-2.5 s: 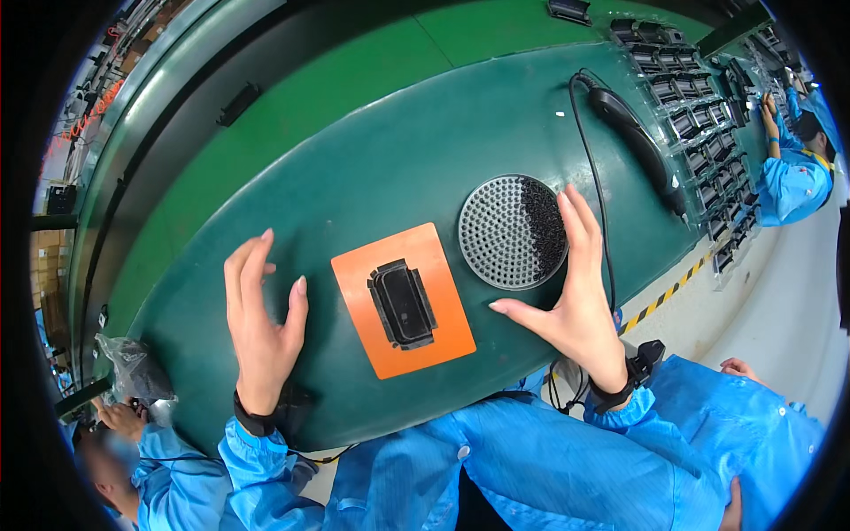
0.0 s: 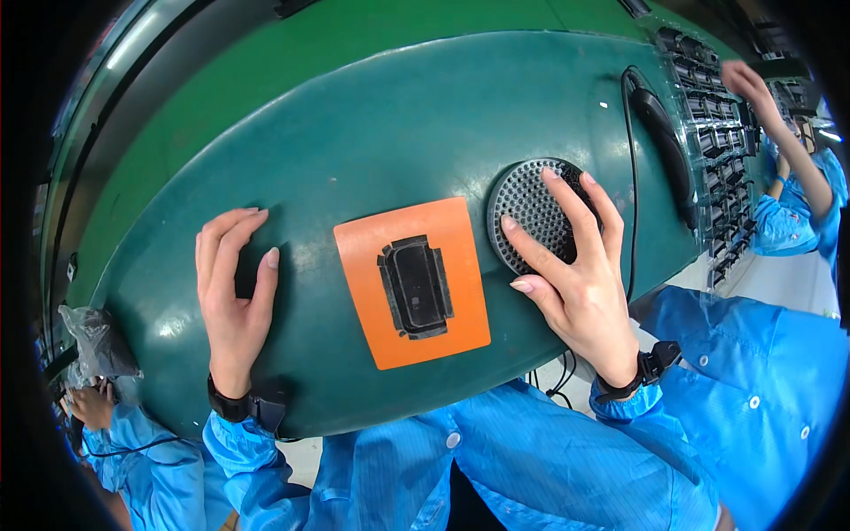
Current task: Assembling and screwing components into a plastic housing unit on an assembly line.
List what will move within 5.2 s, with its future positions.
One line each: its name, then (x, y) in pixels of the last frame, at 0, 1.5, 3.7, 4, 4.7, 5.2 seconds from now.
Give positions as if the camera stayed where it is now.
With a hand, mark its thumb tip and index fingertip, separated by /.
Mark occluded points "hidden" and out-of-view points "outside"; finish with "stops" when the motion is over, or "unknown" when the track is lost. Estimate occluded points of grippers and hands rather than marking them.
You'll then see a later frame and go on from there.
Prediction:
black plastic housing unit: (295, 5) (295, 5) outside outside outside outside
black plastic housing unit: (72, 269) (72, 269) (72, 269) (72, 269) (72, 269) (93, 219)
left hand: (261, 252)/(259, 218) (272, 260)/(264, 228) outside outside (114, 208)/(100, 209) (100, 211)/(92, 221)
right hand: (514, 283)/(511, 232) (510, 277)/(510, 234) (548, 307)/(551, 294) (574, 303)/(573, 281) (579, 285)/(576, 267) (574, 286)/(570, 269)

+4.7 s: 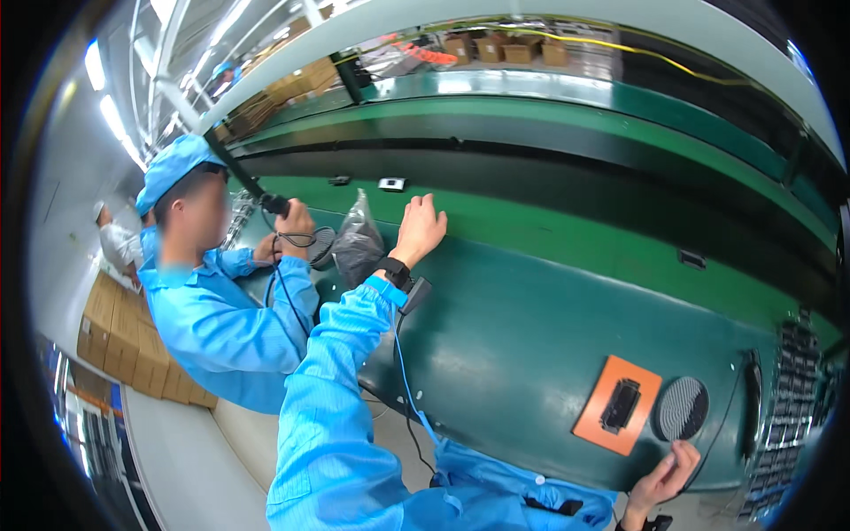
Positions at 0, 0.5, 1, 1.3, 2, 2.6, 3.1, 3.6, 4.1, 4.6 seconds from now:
black corded electric screwdriver: (752, 402) (752, 402) (752, 402) (752, 402) (752, 402) (752, 402) (752, 402) (752, 402) (779, 403) (737, 389)
black plastic housing unit: (392, 185) (396, 187) (576, 236) (638, 417) (636, 396) (626, 395) (630, 394) (618, 403) (611, 404) (608, 406)
left hand: (444, 213)/(432, 199) (399, 189)/(385, 185) (539, 245)/(535, 244) (589, 429)/(601, 414) (580, 407)/(605, 372) (578, 437)/(599, 423) (575, 436)/(587, 426) (572, 451)/(595, 414) stops
right hand: (671, 459)/(674, 448) (672, 452)/(674, 442) (645, 446)/(655, 433) (595, 434)/(607, 409) (637, 408)/(635, 397) (616, 407)/(613, 388) (629, 415)/(643, 380) (728, 420)/(747, 410) (767, 404)/(772, 396) (748, 375)/(738, 373)

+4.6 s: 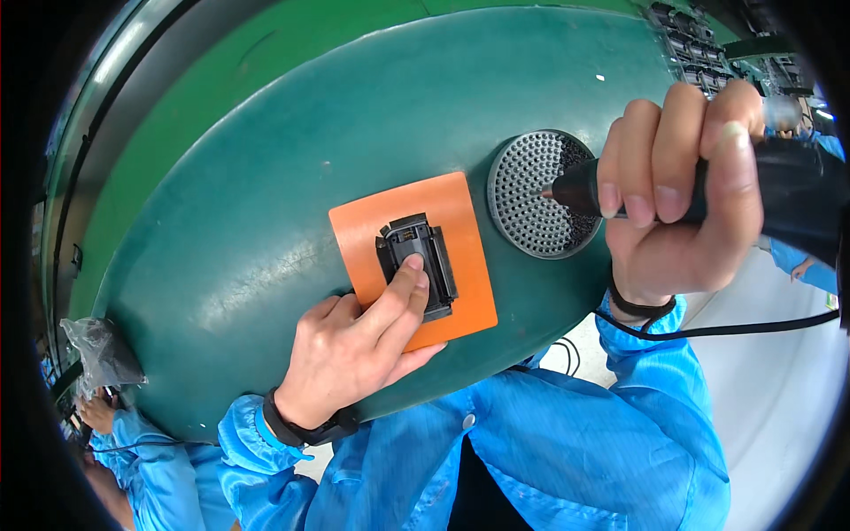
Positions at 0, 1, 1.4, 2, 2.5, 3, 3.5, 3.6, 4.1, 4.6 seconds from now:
black corded electric screwdriver: (717, 186) (669, 216) (662, 236) (443, 276) (436, 279) (390, 333) (660, 193) (649, 190) (645, 162) (628, 155)
black plastic housing unit: (416, 267) (428, 271) (445, 261) (454, 252) (454, 251) (456, 250) (433, 267) stops
left hand: (425, 341)/(409, 285) (430, 343)/(418, 287) (428, 336)/(425, 288) (435, 335)/(425, 301) (435, 333)/(423, 306) (436, 334)/(427, 307) (436, 343)/(424, 288) stops
right hand: (739, 146)/(704, 135) (709, 172)/(660, 160) (838, 236)/(801, 207) (735, 222)/(520, 266) (668, 196)/(486, 242) (536, 401)/(464, 301) (757, 140)/(695, 115) (737, 141)/(672, 123) (735, 119)/(669, 98) (714, 99)/(644, 91)

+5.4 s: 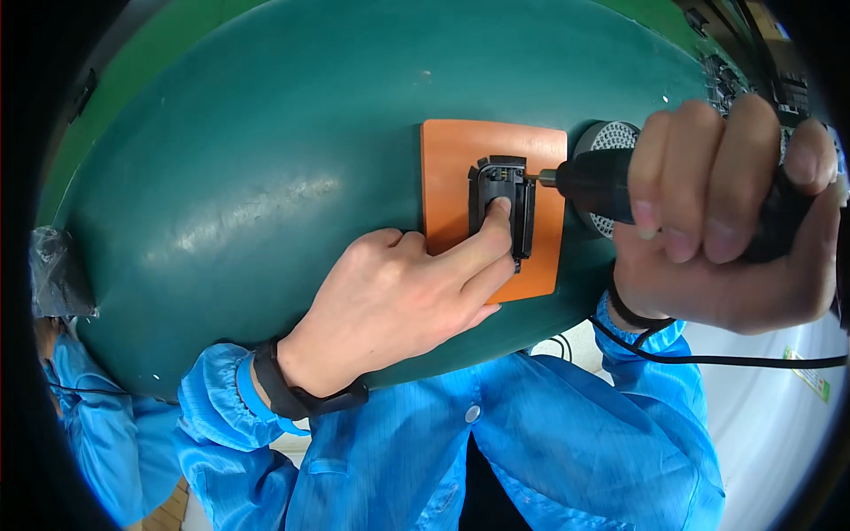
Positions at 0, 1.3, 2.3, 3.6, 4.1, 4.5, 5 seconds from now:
black corded electric screwdriver: (717, 202) (641, 283) hidden (749, 257) (676, 310) (665, 308) (636, 340)
black plastic housing unit: (502, 211) (499, 208) (468, 221) (491, 212) (503, 206) stops
left hand: (465, 301)/(478, 245) (464, 283)/(476, 260) (454, 306)/(457, 239) (462, 304)/(469, 237) (476, 303)/(477, 238) (471, 301)/(475, 238) (466, 301)/(477, 239)
right hand: (838, 221)/(815, 188) (686, 429)/(683, 258) unknown

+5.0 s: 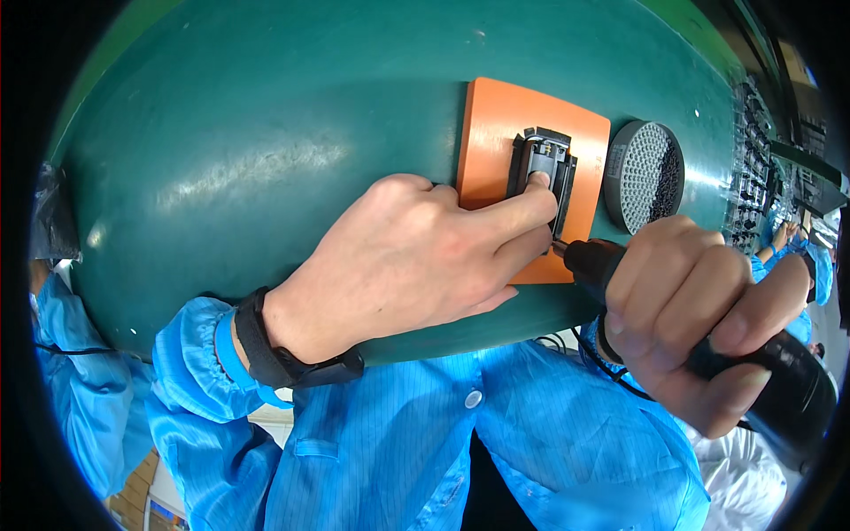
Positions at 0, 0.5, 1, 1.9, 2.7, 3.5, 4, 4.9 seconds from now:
black corded electric screwdriver: (697, 332) (779, 312) (777, 251) (775, 293) (688, 361) (627, 412) (738, 193) (719, 195)
black plastic housing unit: (543, 186) (538, 192) (497, 195) (525, 194) (544, 185) (540, 182) (575, 200) (732, 321)
left hand: (485, 286)/(508, 220) (492, 290)/(510, 219) (466, 291)/(490, 214) (475, 290)/(497, 213) (495, 286)/(514, 208) (493, 265)/(495, 216) (458, 226)/(495, 207) (543, 228)/(585, 183)
right hand: (738, 420)/(740, 326) (819, 366)/(812, 319) (803, 248)/(789, 226) (820, 307)/(812, 291) (782, 387)/(760, 338) (699, 456)/(695, 351) (724, 190)/(731, 186) (629, 226)/(647, 179)

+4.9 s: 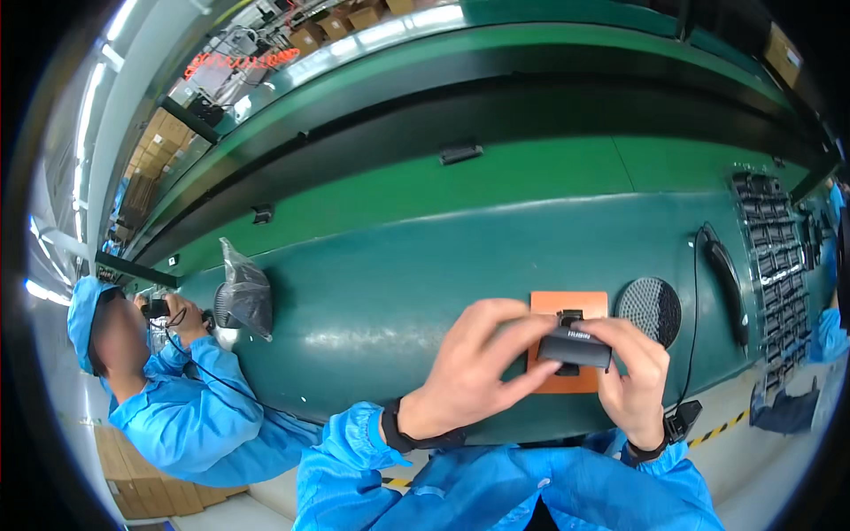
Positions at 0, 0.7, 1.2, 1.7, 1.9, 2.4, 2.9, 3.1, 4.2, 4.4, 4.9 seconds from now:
black plastic housing unit: (575, 349) (345, 187) (400, 164) (432, 153) stops
black plastic housing unit: (461, 154) (461, 154) (461, 154) (493, 142) (516, 133) (546, 144) hidden hidden (631, 136) stops
left hand: (541, 347)/(546, 327) (387, 170)/(383, 163) (411, 163)/(411, 154) (498, 152)/(498, 143) (513, 147)/(514, 138) (518, 148)/(531, 150) (560, 145)/(556, 138) (557, 143)/(562, 142) (610, 145)/(600, 104) (610, 152)/(603, 108) (579, 155)/(572, 101)
right hand: (602, 341)/(589, 317) (557, 416)/(551, 409) (576, 427)/(574, 426) (571, 427)/(568, 422) (574, 425)/(572, 421) (569, 426)/(567, 421) (575, 423)/(573, 416) (573, 422)/(571, 417) (569, 420)/(568, 412) (565, 423)/(564, 414) (575, 421)/(572, 415)

